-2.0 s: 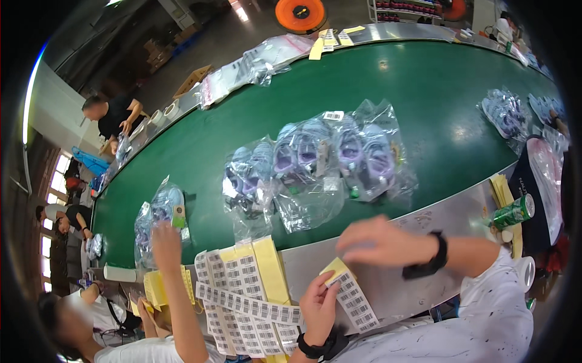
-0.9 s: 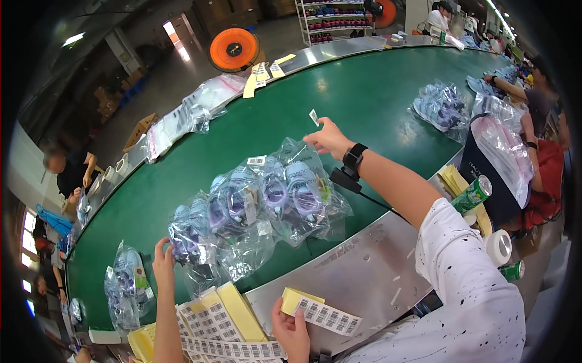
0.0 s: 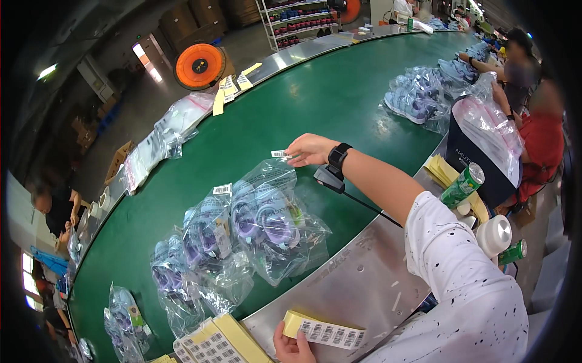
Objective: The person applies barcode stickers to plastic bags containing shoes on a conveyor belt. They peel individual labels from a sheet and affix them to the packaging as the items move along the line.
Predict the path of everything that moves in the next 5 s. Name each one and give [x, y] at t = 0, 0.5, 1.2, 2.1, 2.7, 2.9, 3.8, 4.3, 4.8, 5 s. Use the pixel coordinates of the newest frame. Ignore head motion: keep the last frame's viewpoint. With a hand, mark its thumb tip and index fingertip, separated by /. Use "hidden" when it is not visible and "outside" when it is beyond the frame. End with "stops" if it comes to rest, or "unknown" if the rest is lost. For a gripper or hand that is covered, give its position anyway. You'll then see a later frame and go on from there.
bagged pair of blue shoes: [411, 98] [411, 98] [402, 102] [258, 209] [258, 209] [258, 209] [250, 210] [253, 210] [233, 233] [233, 233]
white barcode sticker: [281, 154] [284, 165] [206, 206] stops
white barcode sticker: hidden hidden hidden hidden [306, 325] [307, 324] [226, 148] [271, 141] [282, 143] [273, 148]
left hand: [301, 333]/[285, 323] [299, 334]/[285, 325] [303, 334]/[278, 325] [300, 330]/[294, 320] [305, 329]/[301, 322] [305, 328]/[301, 321] [312, 324]/[294, 315] stops
right hand: [286, 150]/[285, 153] [281, 168]/[282, 163] [396, 120]/[395, 119] [309, 309]/[302, 304] [318, 314]/[315, 309] [320, 316]/[317, 311] [249, 163]/[243, 142] [273, 150]/[281, 137] [287, 155]/[291, 140] [281, 144]/[285, 141]

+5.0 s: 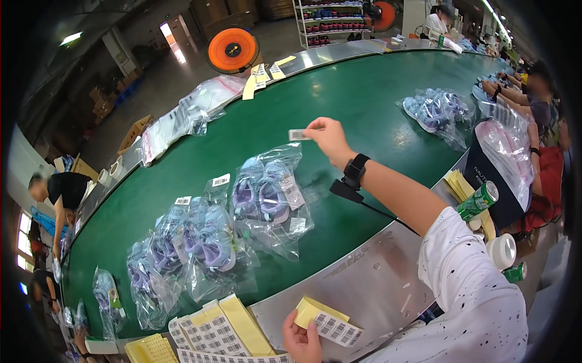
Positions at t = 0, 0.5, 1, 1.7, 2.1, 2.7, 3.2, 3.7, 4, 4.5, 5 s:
yellow barcode label strip: [328, 323] [326, 324] [324, 327] [328, 318] [335, 319] [344, 325] [348, 308] [345, 307] [347, 304] [349, 305] [352, 304]
bagged pair of blue shoes: [435, 112] [435, 112] [435, 112] [342, 176] [323, 201] [323, 201] [323, 201] [323, 201] [317, 203] [310, 198] [316, 207]
white barcode sticker: [299, 134] [286, 151] [277, 167] stops
white barcode sticker: hidden hidden hidden hidden hidden [336, 315] [347, 305] [303, 137] [284, 133] [344, 121] [334, 125]
left hand: [312, 324]/[296, 312] [309, 324]/[295, 312] [307, 327]/[291, 316] [314, 318]/[301, 308] [318, 320]/[311, 311] [326, 320]/[322, 313] [340, 312]/[318, 297] [337, 315]/[312, 304] [338, 313]/[315, 300] [338, 313]/[320, 301] [343, 311]/[324, 300]
right hand: [304, 135]/[308, 133] [287, 149]/[289, 150] [361, 126]/[361, 127] [336, 154]/[327, 152] [330, 302]/[324, 297] [340, 306]/[340, 303] [349, 301]/[352, 296] [316, 161]/[316, 143] [300, 155]/[293, 133] [343, 148]/[346, 130] [337, 160]/[340, 133]

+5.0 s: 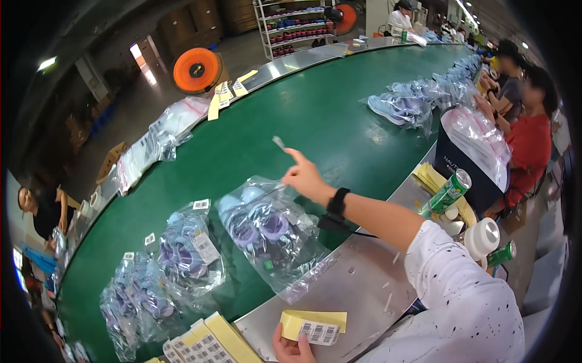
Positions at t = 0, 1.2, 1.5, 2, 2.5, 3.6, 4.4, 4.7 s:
bagged pair of blue shoes: [268, 231] [255, 234] [255, 234] [255, 234] [215, 207] [198, 220] [197, 226] [197, 226]
bagged pair of blue shoes: [398, 109] [398, 109] [398, 109] [398, 109] [398, 109] [398, 109] [386, 120] [343, 163]
white barcode sticker: [279, 142] [263, 155] [259, 166] [251, 171] [214, 155] [222, 184] hidden hidden
right hand: [285, 179]/[286, 150] [271, 150]/[272, 147] [263, 160]/[267, 160] [274, 171]/[269, 152] [229, 248]/[230, 242] [239, 177]/[239, 178] [358, 135]/[357, 135] [295, 182]/[285, 176]

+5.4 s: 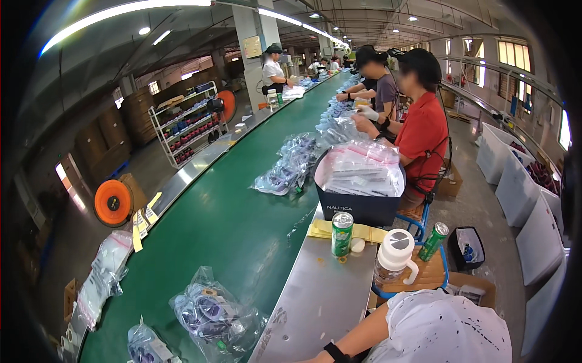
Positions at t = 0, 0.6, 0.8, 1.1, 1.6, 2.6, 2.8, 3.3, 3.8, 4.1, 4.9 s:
bagged pair of blue shoes: [214, 313] [214, 313] [214, 313] [214, 313] [197, 334] [195, 345] [191, 346] [153, 357] stops
bagged pair of blue shoes: [280, 177] [280, 177] [280, 177] [280, 177] [280, 177] [280, 177] [280, 177] [280, 177] [256, 204] [199, 293] [176, 333]
white barcode sticker: hidden outside [237, 318] [214, 250] [205, 264] [203, 288] [143, 313] stops
right hand: outside outside [237, 314]/[237, 312] [213, 276]/[216, 259] [214, 292]/[208, 270] [202, 288]/[201, 277] [204, 339]/[208, 338] [203, 261]/[204, 257] [256, 223]/[254, 221] [206, 318]/[204, 317] outside

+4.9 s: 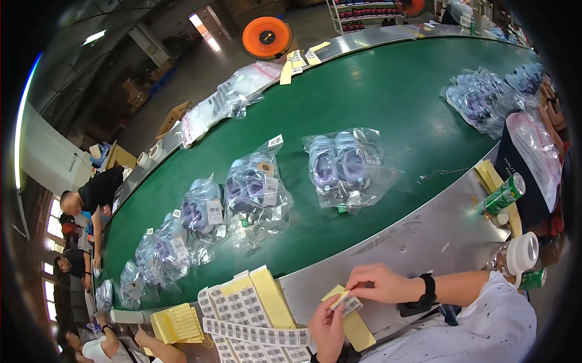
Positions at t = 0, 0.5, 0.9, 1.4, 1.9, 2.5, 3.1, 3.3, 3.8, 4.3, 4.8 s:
yellow barcode label strip: [348, 314] [352, 315] [366, 313] [362, 321] [363, 319] [366, 319] [356, 312] [357, 310] [351, 313] [355, 313] [361, 302]
bagged pair of blue shoes: [344, 168] [344, 168] [344, 168] [344, 168] [327, 178] [310, 188] [274, 200] [242, 215] stops
bagged pair of blue shoes: [475, 100] [475, 100] [475, 100] [475, 100] [475, 100] [454, 110] [316, 173] [316, 173] [316, 173] [316, 173] [300, 181]
white barcode sticker: [341, 301] [339, 308] [374, 120] [352, 142] [348, 145] [345, 146] hidden hidden hidden hidden hidden
white barcode sticker: hidden hidden hidden hidden hidden hidden hidden [334, 301] [333, 299] [325, 189] [317, 124]
left hand: [342, 305]/[336, 296] [352, 309]/[339, 291] [343, 312]/[330, 297] [340, 320]/[328, 306] [341, 315]/[328, 302] [345, 320]/[334, 305] [333, 312]/[318, 298] [331, 310]/[321, 298] [338, 304]/[336, 294] [342, 304]/[328, 287] [335, 303]/[321, 289]
right hand: [353, 293]/[349, 289] [357, 297]/[358, 296] [380, 126]/[380, 129] [357, 138]/[358, 139] [344, 148]/[352, 142] [449, 123]/[448, 118] [295, 201]/[289, 196] [328, 271]/[326, 267] [352, 291]/[347, 288] [354, 284]/[355, 281] [312, 138]/[324, 125]

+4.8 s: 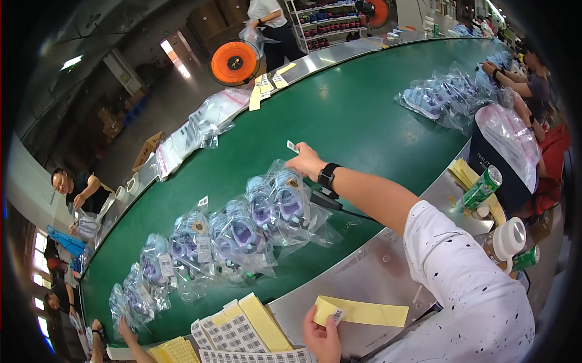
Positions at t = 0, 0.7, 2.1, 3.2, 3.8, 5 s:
yellow barcode label strip: [359, 313] [362, 314] [360, 314] [377, 309] [378, 309] [381, 305]
bagged pair of blue shoes: [282, 204] [271, 214] stops
bagged pair of blue shoes: [427, 100] [427, 100] [360, 160] [332, 187] stops
white barcode sticker: [293, 146] [293, 153] [282, 173] stops
white barcode sticker: [337, 316] [340, 315] [344, 314] [351, 303] [354, 304] [346, 128]
left hand: [333, 318]/[316, 306] [334, 318]/[321, 307] [339, 319]/[332, 311] [345, 310]/[338, 301] [348, 311]/[345, 302] [351, 306]/[335, 296]
right hand: [290, 160]/[300, 146] [295, 153]/[299, 151] [359, 174]/[348, 168] [361, 296]/[356, 293] [361, 296]/[357, 295] [341, 146]/[348, 133]

